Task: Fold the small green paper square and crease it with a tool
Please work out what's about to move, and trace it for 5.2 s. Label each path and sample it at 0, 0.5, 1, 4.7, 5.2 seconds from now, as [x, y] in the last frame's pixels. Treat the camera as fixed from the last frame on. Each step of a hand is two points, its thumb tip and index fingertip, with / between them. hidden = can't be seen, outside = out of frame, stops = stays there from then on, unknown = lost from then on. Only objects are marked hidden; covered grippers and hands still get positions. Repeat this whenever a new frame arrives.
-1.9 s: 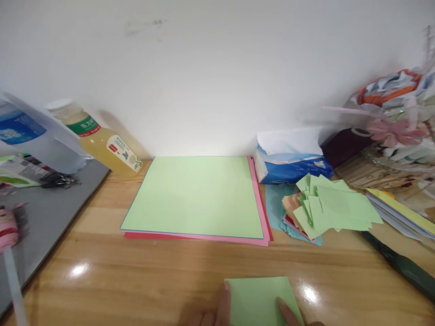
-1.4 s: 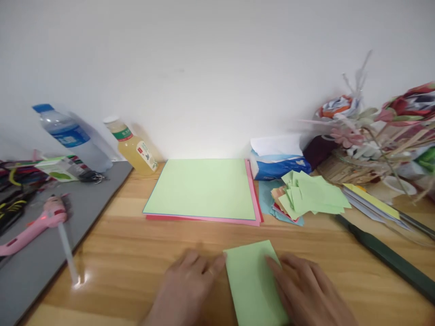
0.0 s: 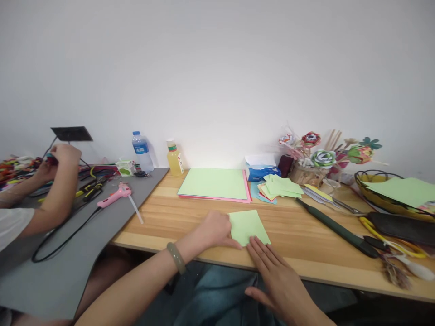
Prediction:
small folded green paper square: [248, 228] [249, 227] [248, 228] hidden [236, 236]
left hand: [243, 253]/[225, 230] [243, 251]/[226, 228] [240, 253]/[227, 220] unknown
right hand: [248, 285]/[247, 243] [244, 283]/[244, 244] [268, 277]/[264, 244] unknown

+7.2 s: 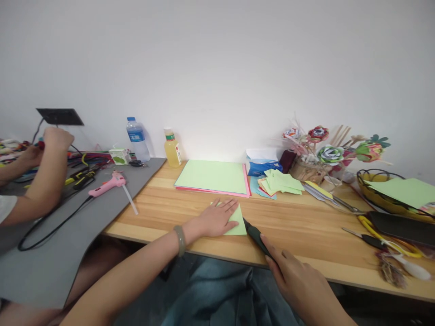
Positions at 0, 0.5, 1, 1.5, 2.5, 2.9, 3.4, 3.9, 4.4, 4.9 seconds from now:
small folded green paper square: hidden [231, 219] hidden hidden [218, 214] [222, 213] stops
dark green craft knife: [264, 247] [264, 243] [262, 239] [260, 232] [310, 239] [280, 254] [266, 260] stops
right hand: [272, 258]/[261, 238] [270, 254]/[261, 234] [267, 249]/[259, 229] [263, 238]/[256, 221] [316, 253]/[313, 233] [293, 270]/[279, 243] [280, 273]/[263, 247] stops

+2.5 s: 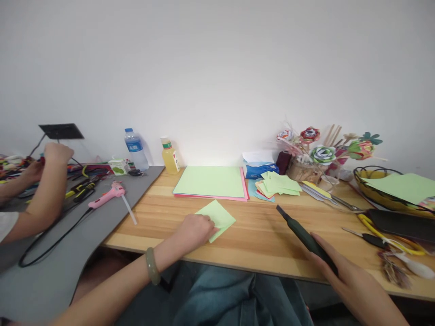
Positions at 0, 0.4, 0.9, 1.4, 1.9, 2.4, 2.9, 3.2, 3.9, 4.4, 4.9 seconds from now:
dark green craft knife: [308, 241] [278, 258] [264, 265] [265, 264] [264, 265] [263, 264] [265, 262] [264, 262] [261, 260] [261, 257] [258, 246]
left hand: [218, 229]/[210, 232] [224, 209]/[224, 215] [239, 220]/[239, 203] [240, 223]/[240, 204] [237, 217]/[240, 204] [237, 218]/[240, 205] [237, 216]/[240, 203] [229, 214]/[234, 203] [229, 223]/[235, 210] [229, 222]/[232, 207] [229, 222]/[230, 205]
right hand: [314, 255]/[311, 235] [291, 274]/[276, 246] [278, 277]/[261, 252] [278, 278]/[262, 253] [280, 280]/[262, 254] [279, 280]/[260, 253] [280, 278]/[262, 253] [280, 280]/[263, 254] [272, 272]/[260, 249] [272, 269]/[260, 246] [264, 253]/[255, 235]

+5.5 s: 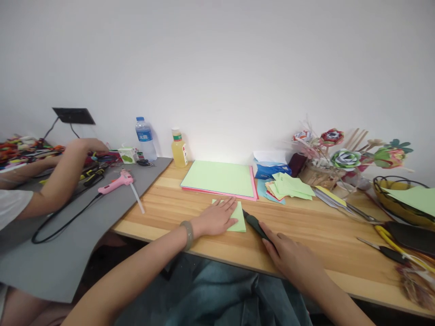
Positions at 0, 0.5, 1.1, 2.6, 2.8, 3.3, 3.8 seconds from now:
dark green craft knife: [264, 235] [262, 228] [263, 227] [277, 264] [274, 262] stops
left hand: [238, 221]/[239, 203] [238, 221]/[239, 202] [239, 221]/[241, 204] [235, 229]/[238, 212] [235, 228]/[239, 212] [236, 217]/[239, 212] [239, 241]/[240, 210]
right hand: [268, 240]/[261, 223] [264, 232]/[259, 217] [267, 231]/[261, 215] [290, 279]/[273, 251] [287, 276]/[272, 249] [285, 275]/[272, 249] [284, 274]/[271, 248]

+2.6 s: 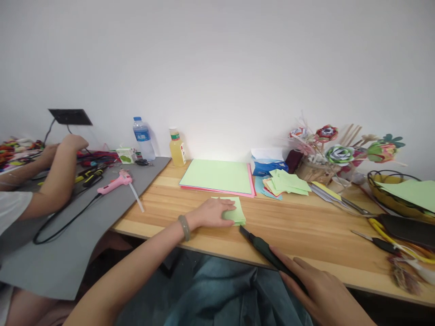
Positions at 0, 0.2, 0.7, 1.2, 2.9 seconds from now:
left hand: [233, 225]/[237, 209] [233, 224]/[237, 209] [234, 213]/[237, 208] [238, 236]/[238, 206] unknown

